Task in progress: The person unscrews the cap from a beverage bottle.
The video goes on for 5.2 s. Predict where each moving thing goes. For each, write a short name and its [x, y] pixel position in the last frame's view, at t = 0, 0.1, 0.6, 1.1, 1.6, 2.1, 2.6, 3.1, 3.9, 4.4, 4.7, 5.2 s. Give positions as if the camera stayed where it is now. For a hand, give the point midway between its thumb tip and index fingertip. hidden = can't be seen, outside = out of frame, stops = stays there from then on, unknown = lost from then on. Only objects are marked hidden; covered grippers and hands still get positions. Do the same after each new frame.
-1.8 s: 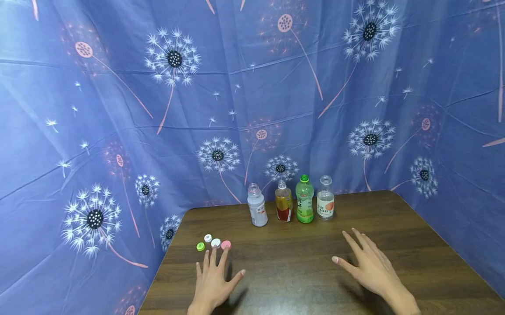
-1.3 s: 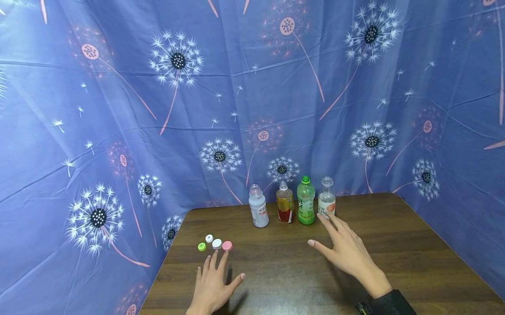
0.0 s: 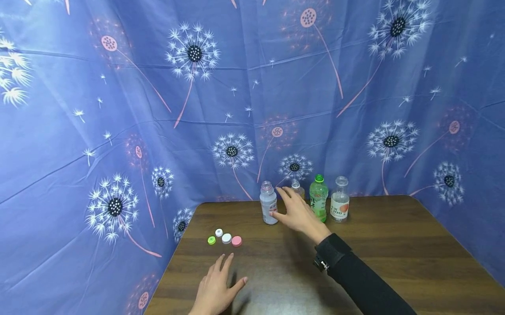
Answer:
pale lavender-white plastic bottle: [269, 204] [269, 204] [269, 204] [269, 204] [270, 204] [268, 204] [272, 205] [278, 203] [287, 212] [293, 224] [298, 235] [301, 257]
left hand: [240, 270] [241, 270] [245, 271] [246, 273] [244, 277] [243, 281] stops
right hand: [275, 201] [273, 199] [272, 196] [272, 195] [272, 196] [268, 198] [273, 198] [279, 197] [287, 204] [295, 217] [300, 228] [303, 249]

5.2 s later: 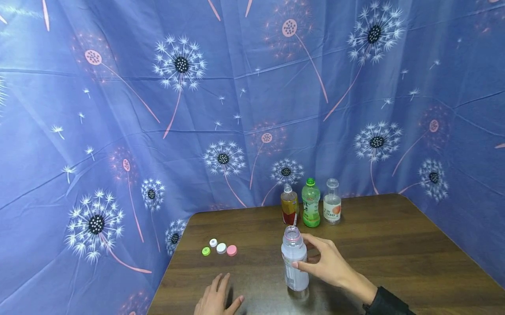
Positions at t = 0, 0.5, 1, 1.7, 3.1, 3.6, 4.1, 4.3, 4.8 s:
pale lavender-white plastic bottle: [295, 261] [296, 274] stops
pink bottle cap: [231, 250] [231, 250] [231, 250] [231, 250] hidden hidden hidden [247, 236] [264, 233]
left hand: [237, 291] [237, 291] [241, 289] [245, 266] [236, 254] [237, 253] [241, 247] [249, 241] [271, 233]
right hand: [296, 252] [296, 266] [297, 269] stops

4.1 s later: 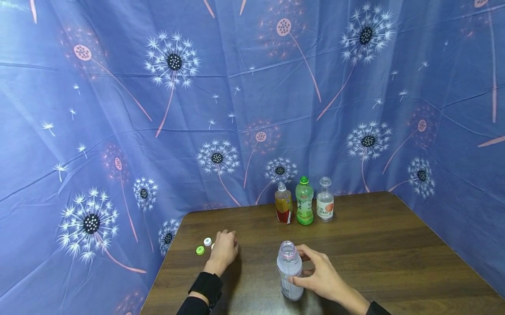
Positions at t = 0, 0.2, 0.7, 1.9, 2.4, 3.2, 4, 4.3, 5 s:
pink bottle cap: hidden [242, 235] [259, 231] [289, 245] stops
left hand: [236, 245] [244, 240] [266, 231] [298, 248] [298, 251] stops

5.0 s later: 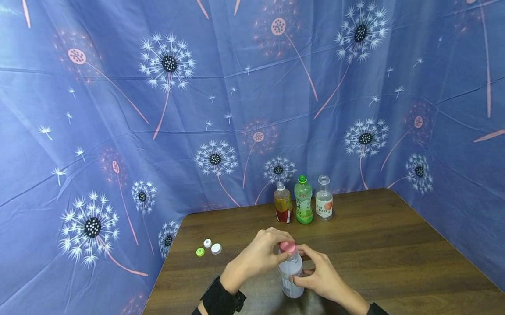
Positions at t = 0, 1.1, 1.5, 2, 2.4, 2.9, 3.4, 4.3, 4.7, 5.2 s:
pale lavender-white plastic bottle: [291, 272] [291, 272] [291, 273] [291, 272] [292, 273] [291, 272] [290, 271] [277, 251] [269, 232] [260, 217]
pink bottle cap: [288, 248] [288, 246] [287, 247] [286, 248] [287, 248] [287, 247] [286, 247] [275, 227] [267, 210] [257, 198]
left hand: [296, 253] [294, 251] [294, 251] [295, 253] [296, 252] [293, 246] [278, 249] [261, 260] [261, 272] [258, 272]
right hand: [292, 267] [292, 268] [291, 269] [292, 268] [293, 269] [293, 269] [292, 268] [277, 245] [270, 227] [262, 212]

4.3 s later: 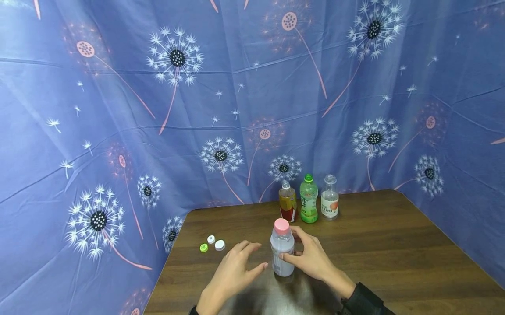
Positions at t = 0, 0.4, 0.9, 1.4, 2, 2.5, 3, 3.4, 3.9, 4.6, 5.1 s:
pale lavender-white plastic bottle: [282, 250] [275, 231] [266, 216] [262, 207] stops
pink bottle cap: [281, 226] [273, 208] [263, 196] [260, 186] [262, 186] [260, 188] stops
left hand: [266, 259] [266, 270] [262, 271] [261, 274] [257, 276] [256, 281] [252, 286] [250, 287] [253, 289] [252, 291] [252, 294]
right hand: [283, 244] [275, 226] [267, 211] [263, 200] [266, 199] [264, 201] [262, 201] [263, 202] [268, 197] [278, 183] [284, 184]

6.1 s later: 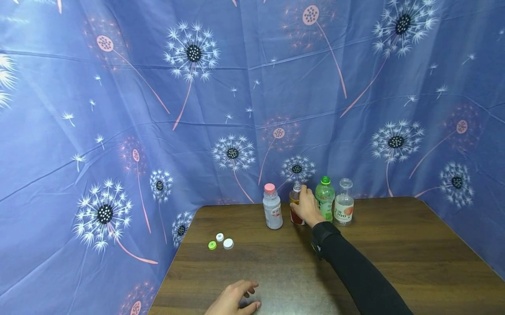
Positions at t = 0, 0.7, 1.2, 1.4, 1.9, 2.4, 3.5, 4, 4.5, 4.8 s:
amber bottle with red and yellow label: [297, 205] [299, 209] [307, 210] [310, 214] [311, 233] [310, 260] [309, 280] [313, 282] stops
left hand: [260, 301] [260, 303] [256, 298] [253, 293] [250, 290] [249, 285] [246, 273] [235, 259] [225, 243] [223, 238]
right hand: [298, 197] [299, 198] [303, 198] [305, 202] [303, 221] [298, 248] [300, 271] stops

